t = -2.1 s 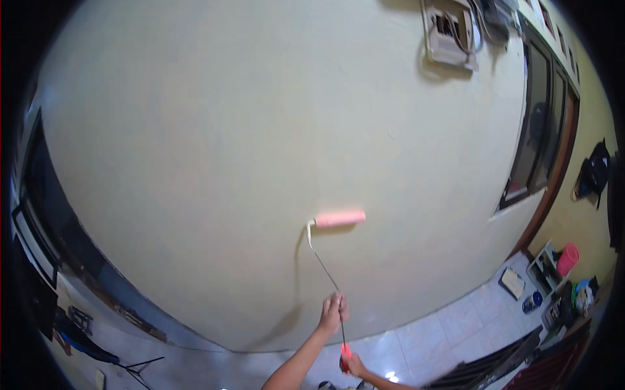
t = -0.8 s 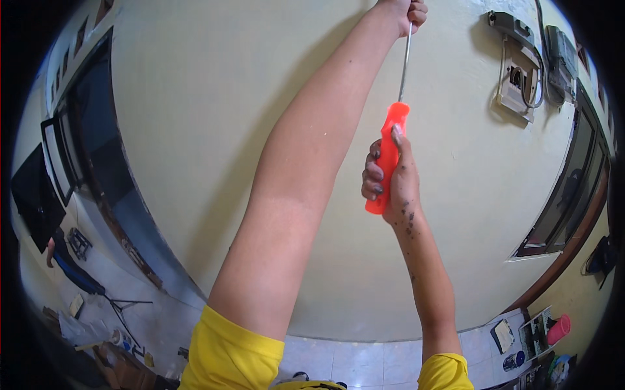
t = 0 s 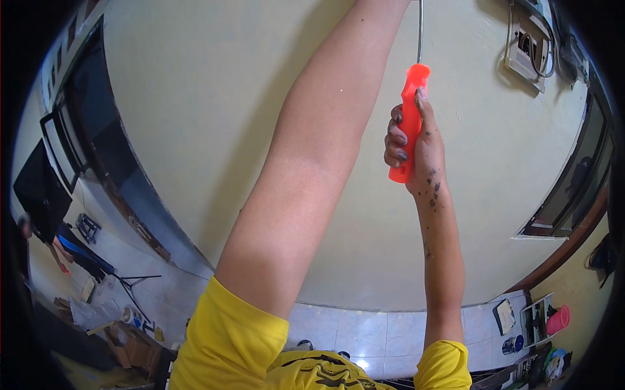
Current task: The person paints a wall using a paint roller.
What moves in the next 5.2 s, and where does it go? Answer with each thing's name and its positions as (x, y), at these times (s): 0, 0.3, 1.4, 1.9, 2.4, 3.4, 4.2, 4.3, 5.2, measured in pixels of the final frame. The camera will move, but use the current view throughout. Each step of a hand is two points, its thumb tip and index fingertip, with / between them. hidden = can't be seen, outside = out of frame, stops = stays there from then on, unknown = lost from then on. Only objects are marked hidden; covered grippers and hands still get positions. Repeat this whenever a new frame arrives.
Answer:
pink paint roller with long metal shaft and orange handle: (420, 44) (414, 45) (401, 57) (390, 114) (400, 125) (350, 269) (301, 294) (311, 284) (345, 253)
right hand: (422, 90)/(405, 123) (413, 93)/(395, 125) (386, 132)/(373, 160) (386, 128)/(379, 160) (387, 140)/(379, 172) (359, 321)/(354, 327) (346, 315)/(342, 318) (331, 320)/(330, 319) (331, 312)/(335, 303)

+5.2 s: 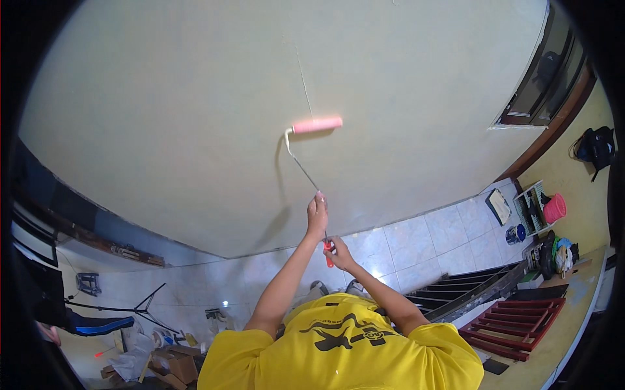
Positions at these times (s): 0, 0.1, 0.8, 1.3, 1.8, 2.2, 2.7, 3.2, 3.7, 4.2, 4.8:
pink paint roller with long metal shaft and orange handle: (314, 185) (309, 166) (310, 148) (315, 172) (285, 83) (298, 222) (321, 221) (307, 211) (292, 211) (305, 208) (310, 213)
left hand: (316, 192)/(324, 204) (313, 174)/(320, 189) (312, 158)/(318, 172) (314, 178)/(321, 193) (283, 99)/(292, 116) (301, 225)/(311, 235) (319, 227)/(323, 237) (306, 222)/(315, 236) (293, 224)/(306, 235) (304, 220)/(316, 232) (313, 219)/(321, 230)
right hand: (324, 251)/(325, 240) (319, 240)/(321, 227) (324, 227)/(320, 222) (339, 246)/(337, 247) (315, 202)/(316, 215) (339, 273)/(344, 277) (334, 281)/(337, 284) (325, 281)/(327, 285) (312, 273)/(314, 278) (314, 267)/(315, 273) (327, 271)/(325, 275)

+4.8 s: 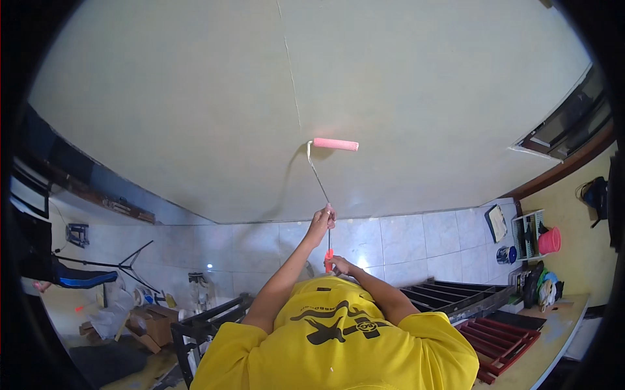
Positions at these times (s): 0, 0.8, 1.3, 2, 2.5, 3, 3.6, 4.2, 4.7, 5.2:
pink paint roller with long metal shaft and orange handle: (325, 196) (309, 180) (279, 35) (305, 141) (311, 173) (314, 177) (315, 182) (312, 128) (289, 117) (298, 111)
left hand: (329, 205)/(335, 219) (314, 187)/(322, 202) (276, 47)/(293, 81) (302, 151)/(311, 170) (311, 180)/(318, 196) (313, 186)/(320, 200) (314, 190)/(321, 203) (303, 137)/(318, 160) (278, 128)/(297, 144) (291, 123)/(303, 139)
right hand: (328, 260)/(325, 262) (324, 248)/(320, 253) (303, 179)/(302, 195) (317, 227)/(316, 241) (322, 248)/(322, 259) (324, 251)/(323, 263) (323, 254)/(321, 264) (324, 222)/(325, 224) (323, 198)/(336, 199) (307, 192)/(311, 186)

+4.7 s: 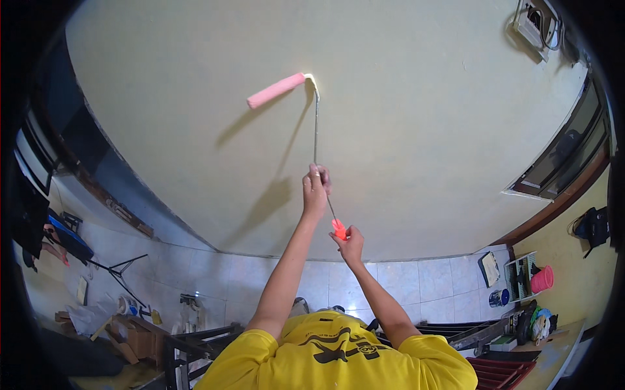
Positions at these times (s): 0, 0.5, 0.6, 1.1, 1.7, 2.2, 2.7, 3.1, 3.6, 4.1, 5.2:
pink paint roller with long metal shaft and orange handle: (315, 158) (323, 154) (328, 150) (322, 183) (306, 118) (306, 217) (290, 97) (310, 234) (335, 157) (320, 181) (222, 145)
left hand: (312, 164)/(325, 180) (323, 161)/(330, 176) (327, 159)/(332, 175) (324, 190)/(328, 205) (309, 129)/(314, 148) (310, 219)/(314, 231) (295, 113)/(303, 129) (307, 237)/(313, 247) (341, 160)/(347, 177) (323, 189)/(326, 195) (209, 143)/(221, 165)
right hand: (333, 234)/(344, 235) (318, 228)/(322, 223) (317, 228)/(318, 223) (314, 253)/(313, 256) (298, 228)/(298, 237) (308, 283)/(309, 289) (299, 213)/(301, 222) (310, 298)/(313, 302) (338, 246)/(339, 255) (317, 257)/(318, 264) (264, 226)/(265, 237)

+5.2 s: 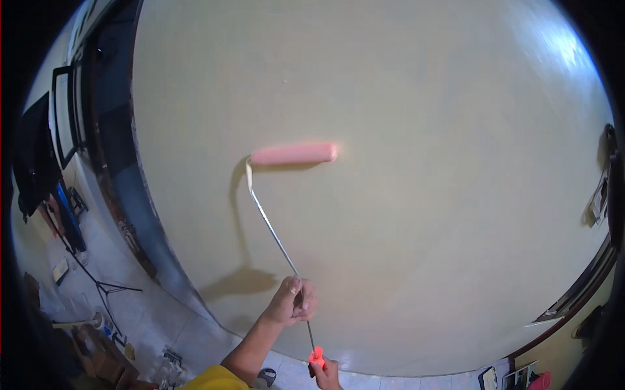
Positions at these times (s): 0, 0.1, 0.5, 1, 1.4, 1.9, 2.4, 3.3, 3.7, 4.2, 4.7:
pink paint roller with long metal shaft and orange handle: (294, 270) (292, 261) (277, 202) (262, 235) (255, 199) (243, 202) (258, 246) (270, 254) (277, 180) (267, 319) (236, 298)
left hand: (294, 281)/(301, 308) (289, 265)/(292, 296) (259, 197)/(262, 240) (246, 237)/(244, 278) (241, 211)/(239, 253) (227, 213)/(226, 255) (231, 241)/(224, 280) (251, 261)/(249, 289) (260, 197)/(258, 233) (262, 326)/(264, 342) (226, 307)/(235, 329)
right hand: (315, 359)/(311, 366) (303, 351)/(300, 358) (270, 328)/(270, 337) (252, 361)/(248, 370) (248, 350)/(246, 362) (236, 355)/(234, 369) (226, 355)/(221, 363) (241, 346)/(236, 355) (249, 324)/(242, 335) (257, 377)/(255, 382) (251, 380)/(254, 381)

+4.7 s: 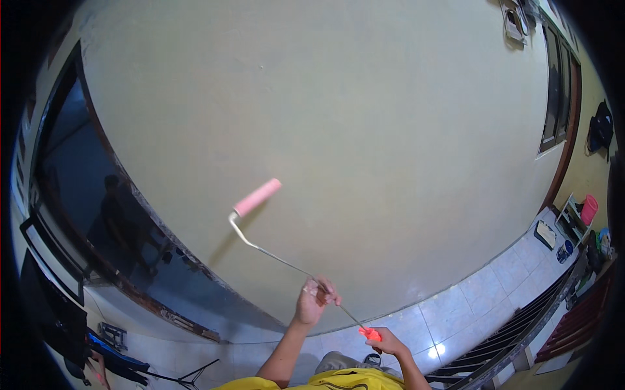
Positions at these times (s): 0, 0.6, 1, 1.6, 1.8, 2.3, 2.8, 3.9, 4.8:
pink paint roller with long metal shaft and orange handle: (308, 274) (338, 188) (302, 116) (319, 182) (306, 142) (319, 176) (329, 201) (331, 168) (292, 127)
left hand: (308, 277)/(327, 291) (337, 199)/(350, 214) (303, 130)/(322, 150) (316, 191)/(331, 208) (304, 154)/(322, 172) (312, 186)/(327, 205) (320, 211)/(333, 230) (324, 177)/(337, 202) (292, 143)/(308, 160)
right hand: (366, 341)/(368, 342) (374, 308)/(367, 318) (352, 268)/(351, 282) (343, 299)/(343, 312) (335, 286)/(338, 301) (338, 294)/(338, 309) (332, 313)/(330, 327) (343, 307)/(341, 323) (338, 274)/(341, 294)

